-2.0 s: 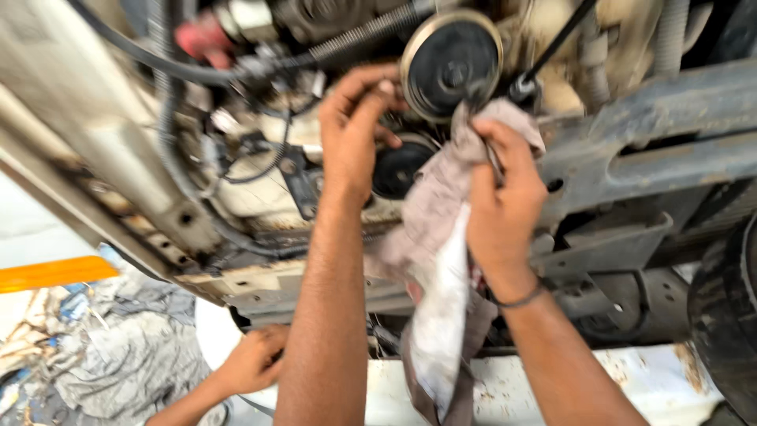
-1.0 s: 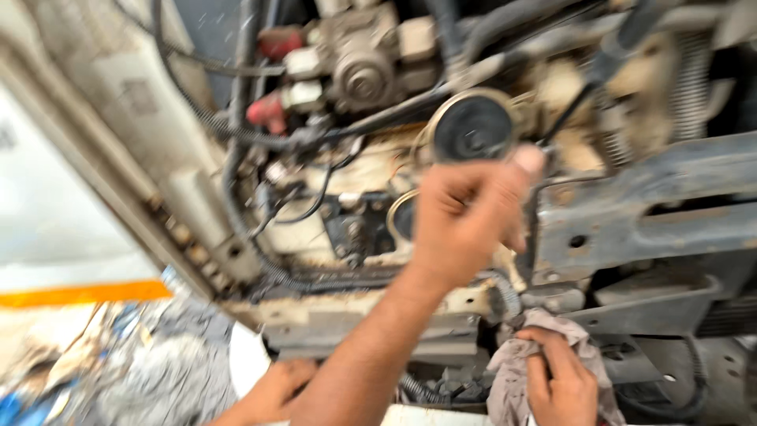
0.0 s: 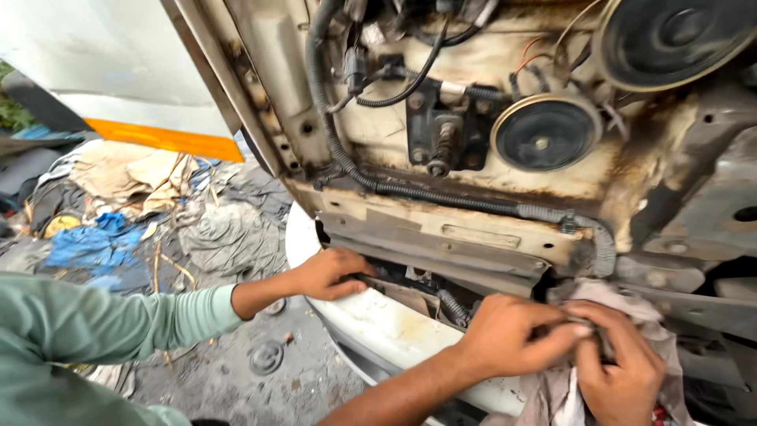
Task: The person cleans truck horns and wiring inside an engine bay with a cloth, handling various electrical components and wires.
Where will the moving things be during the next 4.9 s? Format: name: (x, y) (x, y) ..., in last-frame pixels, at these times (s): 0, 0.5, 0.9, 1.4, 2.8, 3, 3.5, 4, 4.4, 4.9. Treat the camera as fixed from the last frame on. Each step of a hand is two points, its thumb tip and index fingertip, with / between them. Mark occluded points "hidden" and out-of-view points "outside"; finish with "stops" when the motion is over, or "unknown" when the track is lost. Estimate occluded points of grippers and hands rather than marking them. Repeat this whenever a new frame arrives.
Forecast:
pinkish-grey and white cloth: (570, 373) (547, 372) (543, 373) (536, 373) (642, 344) (639, 336) (641, 338) (641, 337) (654, 348) (594, 360)
left hand: (582, 330)/(565, 326) (540, 313)/(509, 303) (536, 313)/(527, 294) (521, 293)/(506, 309) unknown
right hand: (587, 327)/(580, 307) (533, 325)/(537, 290) (545, 331)/(550, 297) (524, 335)/(549, 295) (563, 315)/(582, 279) (552, 306)/(571, 271) (551, 310)/(569, 275) (555, 311)/(567, 274) (560, 321)/(582, 281) (580, 328)/(608, 295)

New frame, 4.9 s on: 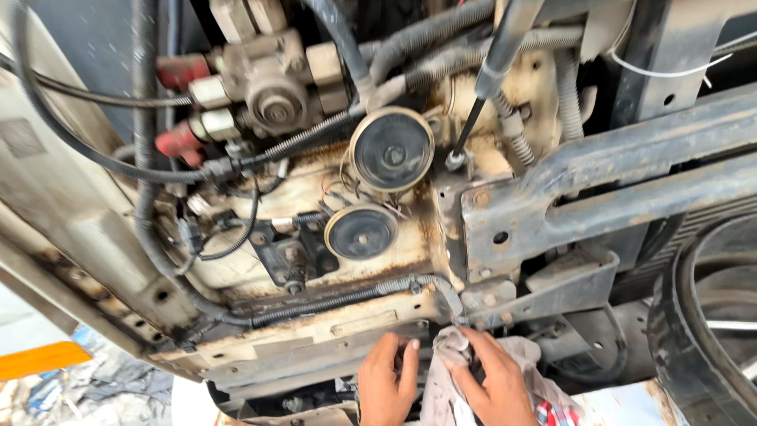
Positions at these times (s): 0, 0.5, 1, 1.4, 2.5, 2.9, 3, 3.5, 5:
pinkish-grey and white cloth: (473, 388) (467, 418) outside outside (391, 303) (400, 299) (396, 293) (408, 306) (375, 380)
left hand: (416, 342)/(406, 350) (431, 363)/(417, 369) (433, 378)/(420, 374) (433, 381)/(420, 375) (422, 355)/(421, 334) (418, 345)/(418, 324) (415, 344)/(416, 323) (356, 283)/(349, 266) (324, 231)/(335, 216)
right hand: (455, 366)/(462, 329) (482, 343)/(483, 339) (466, 369)/(489, 354) (478, 356)/(489, 337) (360, 185)/(357, 172) (371, 182)/(366, 171) (369, 162)/(367, 145) (384, 162)/(384, 142) (369, 278)/(381, 258)

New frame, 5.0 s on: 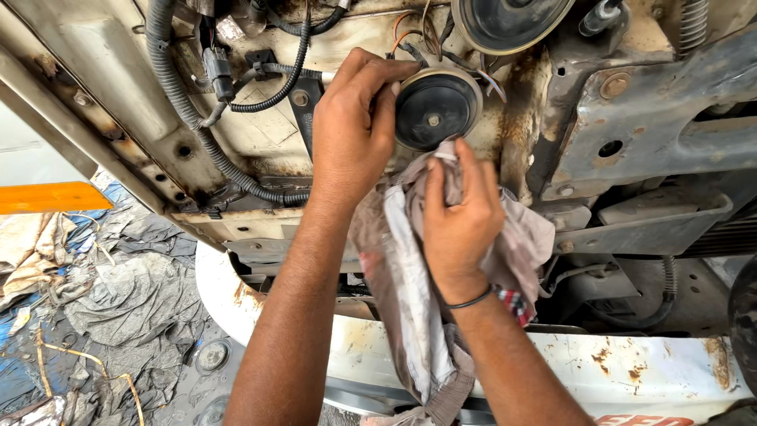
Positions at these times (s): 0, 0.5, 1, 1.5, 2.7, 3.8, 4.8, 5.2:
pinkish-grey and white cloth: (426, 278) (428, 276) (443, 264) (445, 254) (441, 260) (382, 248) (382, 245) (535, 225)
left hand: (390, 87)/(409, 65) (392, 85)/(411, 64) (393, 83)/(411, 58) (398, 85)/(406, 67) (399, 86)/(409, 67) (394, 78)/(400, 66) (394, 71)/(406, 62) (398, 65)/(403, 67)
right hand: (434, 162)/(455, 139) (471, 129)/(468, 108) (482, 110)/(479, 84) (424, 83)/(418, 71) (477, 114)/(485, 106) (431, 150)/(437, 143) (424, 148)/(432, 135) (715, 34)/(737, 28)

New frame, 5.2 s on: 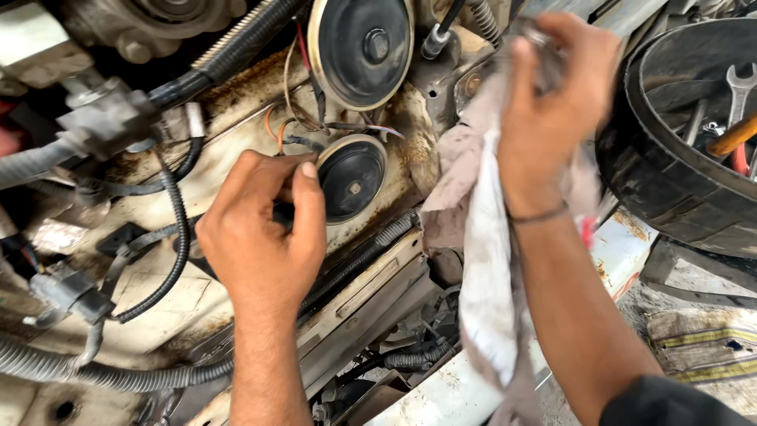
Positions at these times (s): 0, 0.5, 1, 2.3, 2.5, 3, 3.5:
pinkish-grey and white cloth: (491, 225) (482, 249) (547, 151) (529, 182) (540, 183) (492, 244) (522, 182)
left hand: (304, 166)/(307, 165) (299, 164)/(302, 165) (299, 161)/(300, 162) (305, 172)/(307, 162) (307, 174)/(306, 166) (326, 145)/(316, 159) (477, 122)/(481, 59)
right hand: (517, 35)/(530, 26) (466, 136)/(467, 116) outside (524, 72)/(541, 49) (531, 81)/(547, 64) (501, 126)/(509, 106) (548, 37)/(552, 13)

